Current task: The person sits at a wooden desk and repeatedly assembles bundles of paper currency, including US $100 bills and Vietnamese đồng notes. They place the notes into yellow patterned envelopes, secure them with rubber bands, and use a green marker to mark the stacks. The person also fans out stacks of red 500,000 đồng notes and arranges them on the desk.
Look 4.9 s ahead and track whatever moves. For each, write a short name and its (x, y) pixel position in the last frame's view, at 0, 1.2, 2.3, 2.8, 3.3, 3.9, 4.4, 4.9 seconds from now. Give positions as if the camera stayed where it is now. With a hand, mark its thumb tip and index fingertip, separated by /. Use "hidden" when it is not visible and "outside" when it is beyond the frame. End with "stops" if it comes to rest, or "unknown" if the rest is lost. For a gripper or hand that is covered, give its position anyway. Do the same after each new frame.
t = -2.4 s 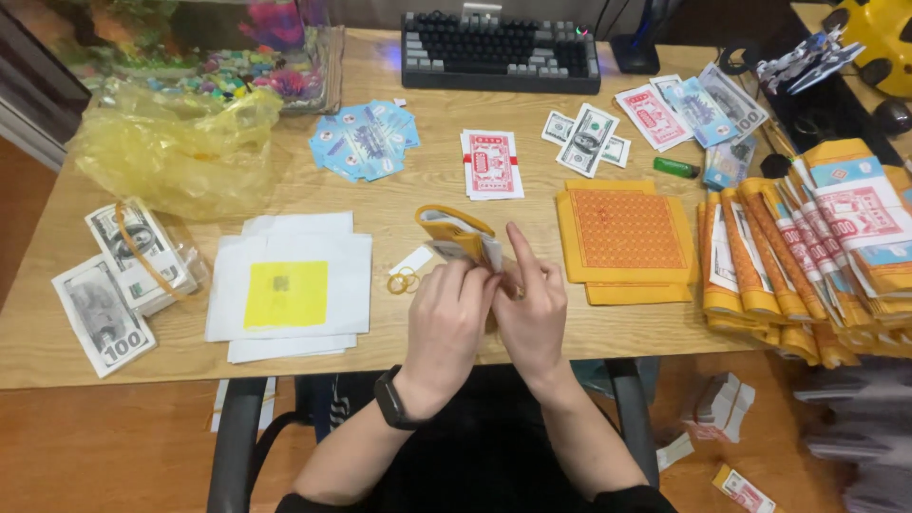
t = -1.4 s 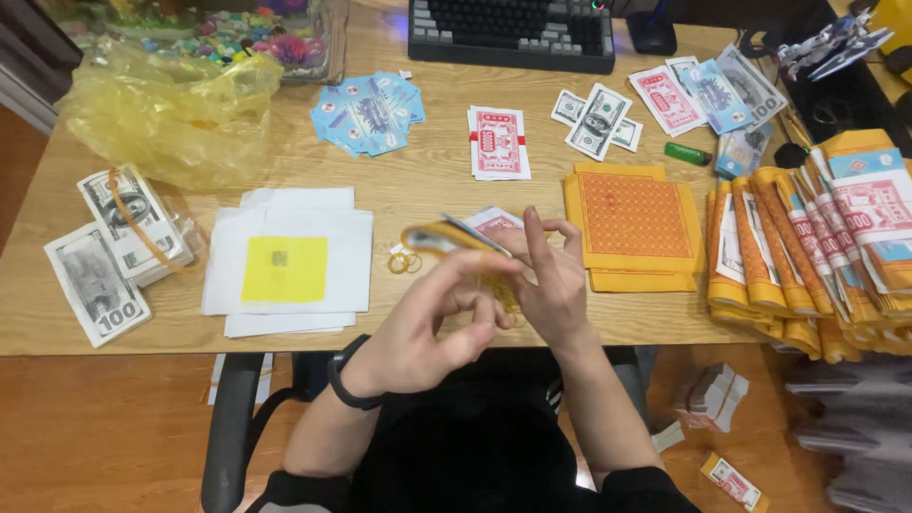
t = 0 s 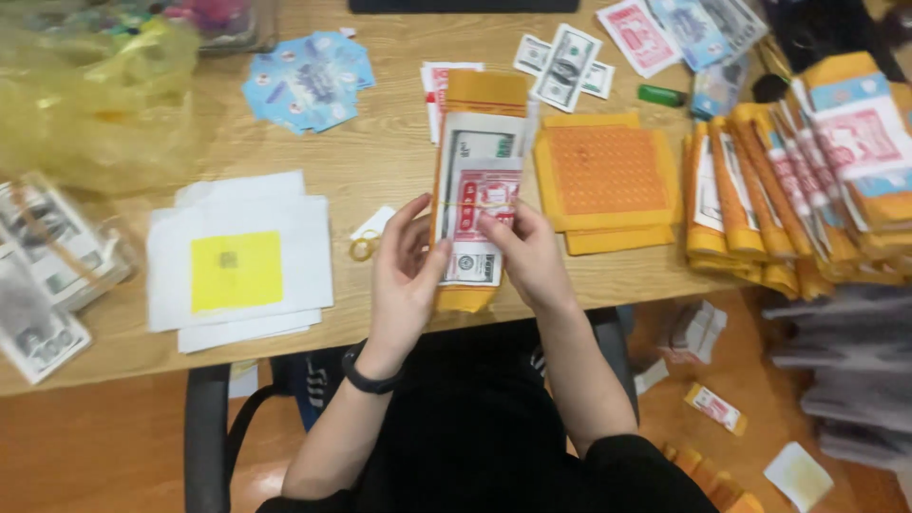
banded yellow bundle of banknotes: (482, 192) (764, 157) (656, 135) (595, 133) stops
orange patterned paper wrapper: (608, 171) (603, 168) (554, 176) (549, 182) (542, 183) (545, 186) (566, 183) (562, 116)
orange patterned paper sheet: (618, 238) (625, 234) (571, 244) (559, 250) stops
white paper sheets with yellow square: (238, 266) (238, 266) (238, 266) (238, 266) (248, 258) (248, 265) (241, 278) (316, 207)
left hand: (450, 242)/(425, 192) (587, 274)/(602, 255) (544, 290)/(553, 267) (497, 273)/(503, 242) (235, 212)/(237, 197) (239, 193)/(226, 202) (234, 228)/(238, 220) (218, 184)/(221, 169)
right hand: (476, 215)/(478, 198) (805, 206)/(745, 156) (630, 153)/(677, 132) (538, 173)/(538, 136) (532, 177)/(527, 140) (533, 186)/(546, 153) (581, 146)/(594, 145) (605, 104)/(603, 79)

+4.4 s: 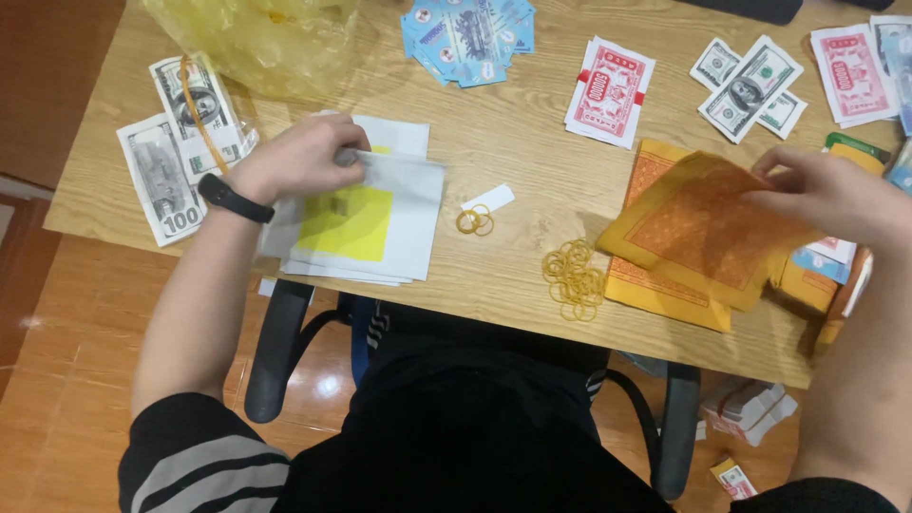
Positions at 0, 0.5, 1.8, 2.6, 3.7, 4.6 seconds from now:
orange patterned paper wrapper: (708, 228) (744, 158) (602, 102) (607, 111) (602, 104) (560, 277)
white paper sheets with yellow square: (349, 217) (463, 186) (563, 216) (558, 217) (578, 198) (557, 323)
left hand: (358, 167)/(362, 159) (378, 133)/(386, 118) (522, 170)/(506, 185) (526, 170)/(496, 125) (497, 214)/(501, 193) (459, 269)/(477, 274)
right hand: (743, 193)/(757, 197) (807, 161)/(817, 131) (617, 217)/(616, 187) (613, 222)/(615, 187) (636, 211)/(655, 171) (655, 260)/(634, 255)

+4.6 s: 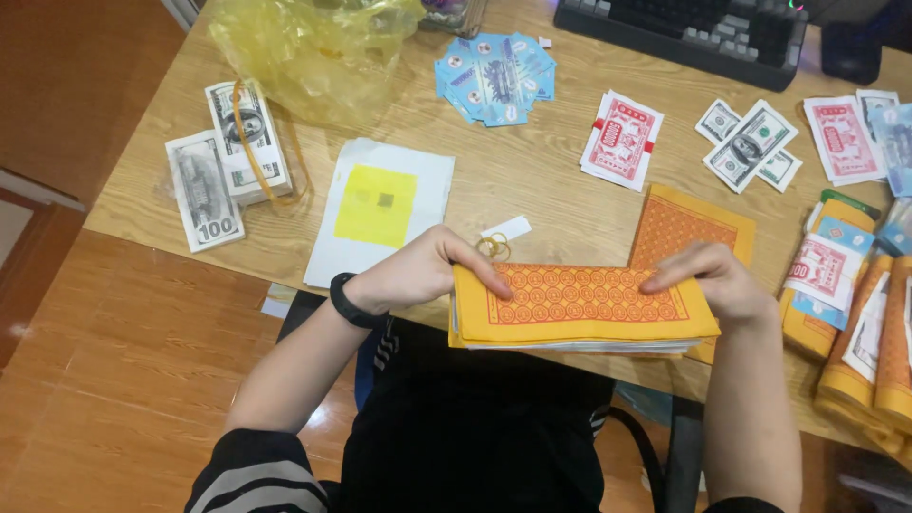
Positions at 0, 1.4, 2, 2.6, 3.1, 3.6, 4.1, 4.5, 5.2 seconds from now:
orange patterned paper wrapper: (581, 302) (579, 257) (583, 225) (557, 230) (539, 230) (555, 143) (420, 160) (408, 174) (417, 182)
white paper sheets with yellow square: (577, 346) hidden hidden (587, 266) (577, 254) hidden hidden hidden (450, 177)
US $100 bills: (750, 145) (750, 145) (750, 145) (763, 126) (793, 111) (575, 161) (444, 178) (415, 184) (421, 195)
blue dong notes: (496, 78) (496, 78) (496, 78) (496, 78) (496, 78) (496, 78) (496, 78) (492, 67) (530, 57)
left hand: (488, 288)/(506, 293) (574, 295)/(570, 278) (573, 253)/(574, 242) (548, 253)/(553, 247) (541, 253)/(546, 240) (568, 213)/(570, 187) (422, 180)/(427, 170) (394, 185)/(402, 167) (410, 190)/(420, 175)
right hand: (671, 292)/(649, 287) (585, 208)/(624, 152) (632, 145)/(627, 123) (721, 136)/(763, 128) (788, 128)/(780, 118) (584, 223)/(584, 167) (465, 212)/(486, 130) (468, 76)/(487, 57) (541, 65)/(560, 80)

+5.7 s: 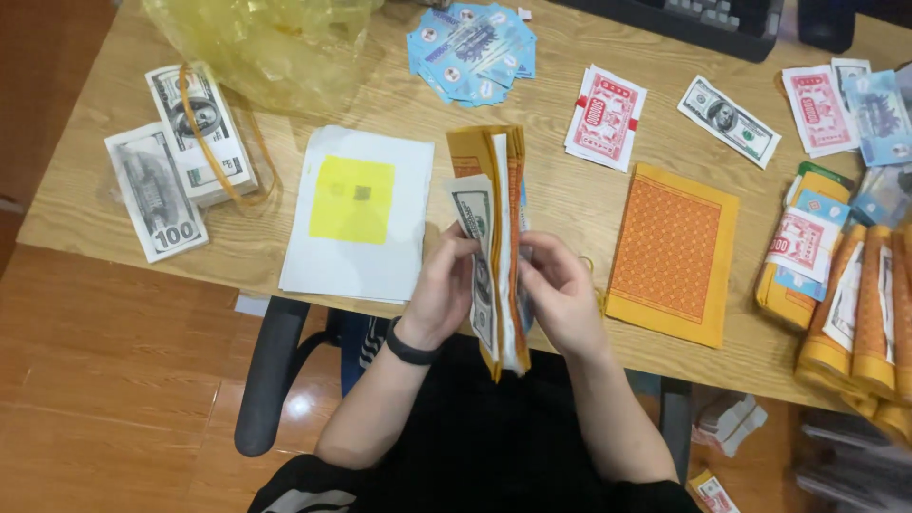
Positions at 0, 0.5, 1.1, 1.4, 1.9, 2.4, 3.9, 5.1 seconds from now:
orange patterned paper wrapper: (493, 245) (503, 243) (497, 222) (473, 222) (467, 225) (523, 211) (577, 189) (389, 207)
white paper sheets with yellow square: (503, 249) (521, 223) hidden hidden hidden hidden hidden hidden
US $100 bills: (477, 264) (503, 271) (502, 248) (478, 237) (468, 241) (518, 222) (574, 200) (403, 233)
red 500,000 notes: (606, 118) (606, 118) (606, 118) (604, 115) (609, 119) (642, 106) (589, 229) (418, 231)
left hand: (478, 239)/(490, 215) (490, 255)/(498, 220) (488, 237)/(484, 198) (463, 230)/(457, 202) (457, 234)/(453, 205) (508, 208)/(510, 180) (557, 205)/(558, 176) (387, 221)/(371, 172)
right hand: (515, 261)/(518, 230) (553, 265)/(528, 246) (560, 191)/(536, 178) (573, 100)/(606, 99) (578, 112)/(590, 101) (649, 131)/(658, 135) (547, 269)/(579, 191) (483, 232)/(482, 228)

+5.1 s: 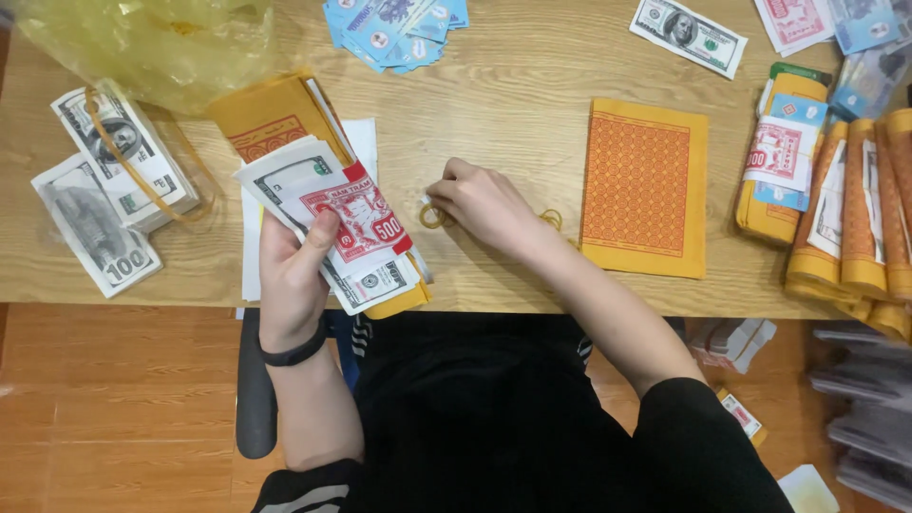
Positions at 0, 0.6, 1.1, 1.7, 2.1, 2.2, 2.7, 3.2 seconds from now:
orange patterned paper wrapper: (322, 197) (369, 207) (475, 226) (471, 237) (450, 203) (464, 196) (483, 125) (463, 134)
white paper sheets with yellow square: hidden hidden hidden hidden hidden hidden (479, 91) (437, 121)
US $100 bills: (328, 225) (369, 237) (457, 254) (453, 258) (446, 226) (458, 223) (464, 138) hidden
red 500,000 notes: (359, 217) (395, 237) (478, 259) (476, 266) (467, 222) (478, 221) (514, 174) hidden
yellow rubber band: hidden hidden hidden hidden (544, 187) (535, 182) (516, 159) (483, 187)
left hand: (321, 212)/(296, 164) (378, 226)/(361, 188) (469, 240)/(462, 225) (470, 243)/(466, 225) (451, 206)/(445, 185) (459, 206)/(451, 181) (510, 180)/(488, 163) (482, 211)/(500, 182)
right hand: (435, 203)/(435, 198) (452, 200)/(462, 201) (488, 231)/(491, 206) (505, 266)/(505, 252) (531, 202)/(521, 156) (503, 212)/(504, 167) (514, 164)/(515, 166) (505, 162)/(504, 144)

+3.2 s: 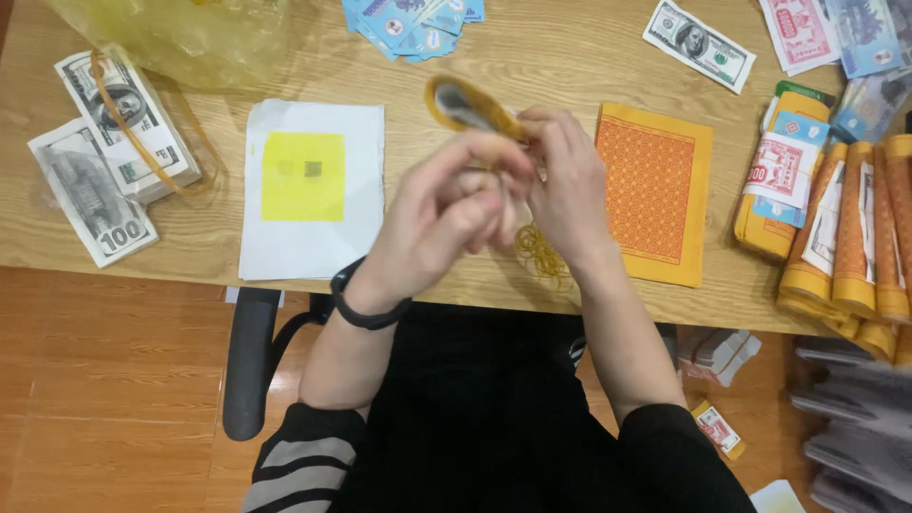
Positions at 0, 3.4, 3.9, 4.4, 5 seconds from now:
orange patterned paper wrapper: (482, 121) (804, 175) stops
left hand: (501, 193)/(521, 166) (583, 162)/(592, 166) (585, 172)/(597, 174) (568, 154)/(584, 157) (577, 106)/(590, 92)
right hand: (519, 154)/(521, 134) outside unknown

